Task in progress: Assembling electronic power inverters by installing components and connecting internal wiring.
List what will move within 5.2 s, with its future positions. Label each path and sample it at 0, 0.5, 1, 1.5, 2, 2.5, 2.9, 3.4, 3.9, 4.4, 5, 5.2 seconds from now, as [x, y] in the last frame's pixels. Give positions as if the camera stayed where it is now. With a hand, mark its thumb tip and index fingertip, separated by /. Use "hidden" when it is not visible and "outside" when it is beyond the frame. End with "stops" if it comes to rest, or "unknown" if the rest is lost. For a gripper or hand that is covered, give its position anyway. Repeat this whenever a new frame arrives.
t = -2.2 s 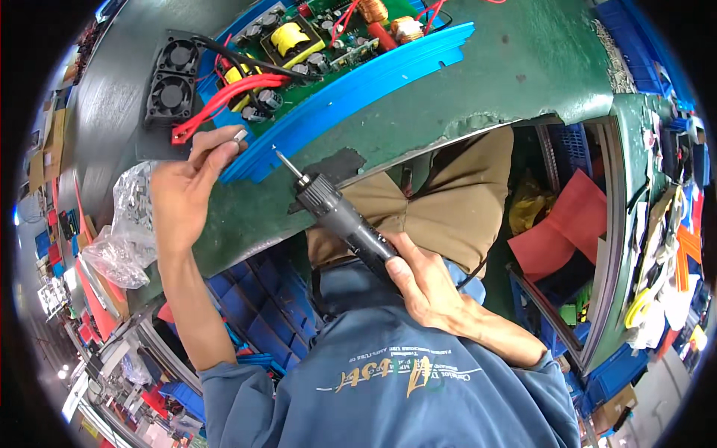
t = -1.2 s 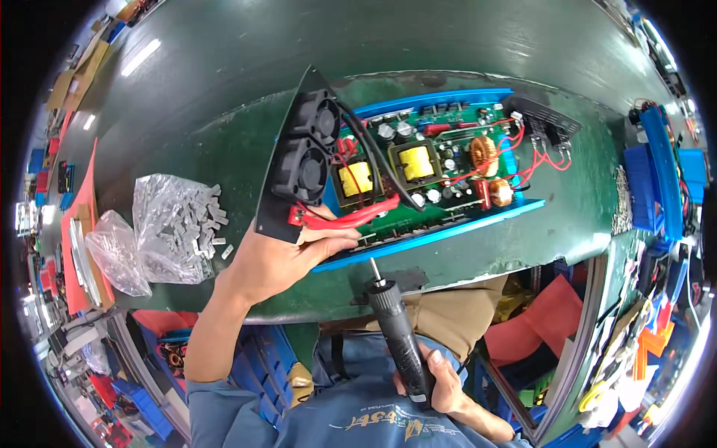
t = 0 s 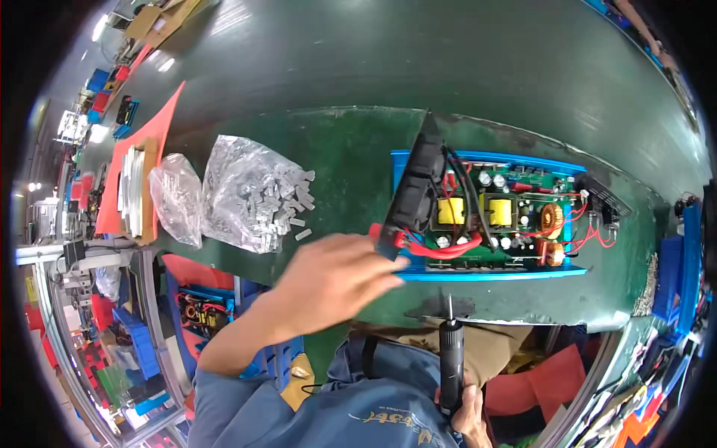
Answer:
black electric screwdriver: [450, 361] [441, 351] [447, 341] [450, 339] [452, 334] [450, 339] [455, 344] [455, 349] [453, 353] [482, 358] [443, 330] [438, 330]
black dual-fan end panel: [417, 185] [435, 189] stops
small metal clamp piece: hidden hidden hidden [436, 266] [480, 267] [488, 261] [483, 260] hidden hidden hidden hidden hidden
left hand: [381, 277]/[391, 258] [273, 176]/[272, 171] [228, 182]/[227, 168] [413, 268]/[425, 258] [454, 264]/[467, 257] [469, 262]/[472, 252] [464, 265]/[472, 259] [455, 271]/[471, 267] [453, 270]/[466, 265] [307, 198]/[309, 175] [260, 165]/[255, 153] [249, 155]/[246, 142]
right hand: [472, 384]/[441, 371] [454, 381]/[445, 359] [459, 371]/[449, 349] [460, 372]/[452, 352] [462, 370]/[455, 348] [469, 370]/[441, 357] [485, 367]/[438, 362] [485, 370]/[436, 360] [483, 362]/[420, 361] [497, 381]/[467, 358] [456, 369]/[448, 346] [449, 367]/[442, 345]

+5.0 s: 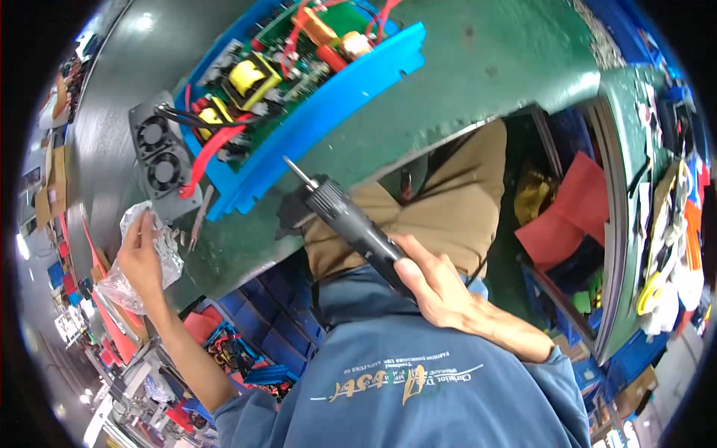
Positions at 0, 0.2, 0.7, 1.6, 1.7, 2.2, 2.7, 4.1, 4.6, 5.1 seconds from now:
black electric screwdriver: [353, 227] [346, 231] [340, 230] [365, 261] [367, 262] [375, 262] [459, 215] hidden [528, 40] hidden
blue inverter chassis with circuit board: [286, 84] [286, 84] [286, 84] [286, 84] [286, 84] [286, 84] [283, 83] [335, 78] [328, 69] [328, 69]
black dual-fan end panel: [161, 155] [161, 155] [161, 155] [161, 155] [161, 155] [161, 155] [161, 155] outside outside outside
metal tweezers: [201, 217] [201, 217] [201, 217] [201, 217] [201, 217] [201, 217] [201, 217] [201, 217] [201, 217] [215, 206]
left hand: [143, 220]/[140, 214] [123, 223]/[120, 216] [220, 162]/[217, 151] [245, 181]/[250, 165] [242, 192]/[253, 168] [260, 194]/[261, 166] [234, 35]/[217, 52] [318, 140]/[382, 147] [224, 204]/[275, 194] [211, 222]/[198, 216]
right hand: [397, 261]/[381, 240] [387, 264]/[376, 243] [378, 264]/[372, 238] [402, 255]/[354, 291] [404, 257]/[357, 289] [404, 253]/[342, 293] [491, 247]/[442, 231] [475, 11]/outside [510, 72]/[516, 24] [458, 92]/[441, 64]

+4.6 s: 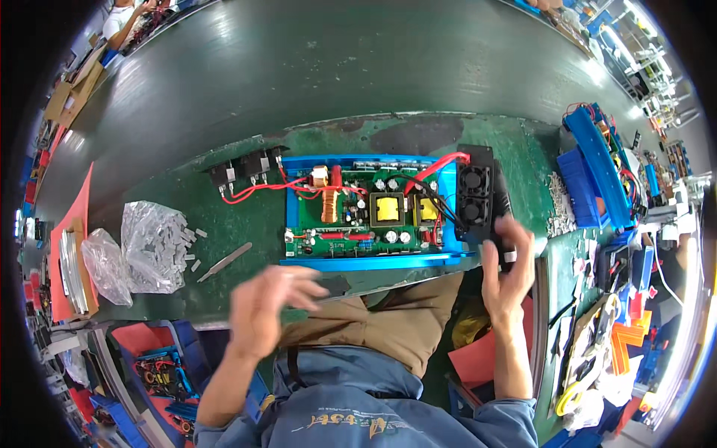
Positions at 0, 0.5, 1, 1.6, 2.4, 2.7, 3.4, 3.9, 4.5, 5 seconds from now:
black electric screwdriver: [503, 218] hidden hidden [505, 217] [505, 217] [494, 213] [426, 320] [391, 313] [390, 314] [399, 320]
metal tweezers: [225, 261] [232, 253] [210, 263] [184, 274] [355, 269] [325, 253] [356, 234] [348, 219] [348, 220] [359, 233]
small metal clamp piece: [202, 233] [202, 233] [205, 230] [273, 254] [396, 289] [359, 256] [388, 232] hidden hidden hidden
left hand: [279, 268]/[306, 275] [227, 264]/[220, 254] [187, 267]/[182, 255] [181, 274]/[186, 262] [354, 280]/[350, 263] [325, 253]/[324, 247] [361, 233]/[362, 228] [355, 217]/[355, 206] [356, 218]/[355, 205] [368, 234]/[369, 225]
right hand: [482, 244]/[498, 216] [445, 248]/[444, 231] [225, 246]/[220, 242] [262, 316]/[260, 305] [407, 294]/[401, 282] [478, 253]/[506, 230] [406, 356]/[417, 340] [407, 347]/[397, 329] [421, 339]/[388, 332] [432, 343]/[395, 344]

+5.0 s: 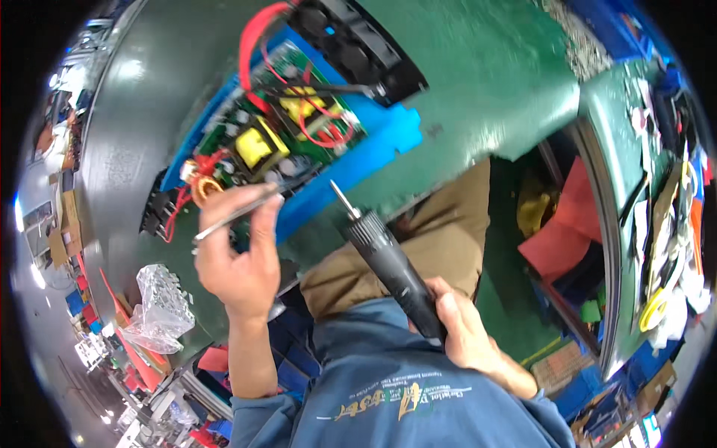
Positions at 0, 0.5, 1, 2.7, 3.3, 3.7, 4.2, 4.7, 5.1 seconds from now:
black electric screwdriver: [392, 269] [374, 258] [373, 263] [417, 275] [415, 273] [423, 268] [453, 241] [425, 259] [364, 273]
metal tweezers: [241, 212] [221, 195] [219, 198] [309, 181] [312, 232] [329, 232] [226, 251] [212, 293] [212, 293]
left hand: [267, 197]/[253, 191] [245, 185]/[225, 172] [239, 188]/[221, 175] [296, 209]/[275, 198] [308, 224]/[285, 190] [308, 217]/[302, 189] [222, 244]/[204, 234] [176, 286]/[171, 273] [158, 280]/[156, 275]
right hand: [441, 294]/[407, 293] [420, 294]/[403, 270] [410, 297]/[397, 277] [434, 326]/[411, 305] [443, 305]/[411, 302] [457, 266]/[406, 286] [477, 260]/[438, 256] [451, 285]/[425, 278] [403, 300]/[386, 281]

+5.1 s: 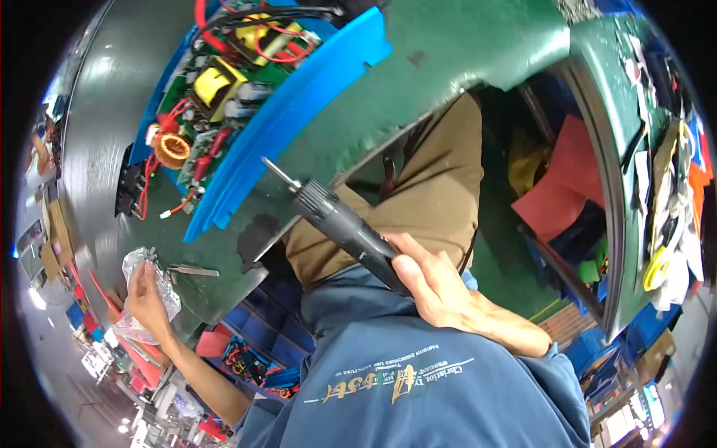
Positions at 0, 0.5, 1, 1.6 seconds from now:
black electric screwdriver: [350, 232] [336, 224] [334, 221] [369, 234]
small metal clamp piece: hidden hidden [204, 141] [264, 136]
left hand: [143, 270]/[141, 266] [118, 270]/[120, 268] [187, 165]/[185, 148] [242, 161]/[240, 146]
right hand: [393, 258]/[374, 240] [385, 253]/[362, 233] [384, 251]/[363, 230] [416, 241]/[378, 259]

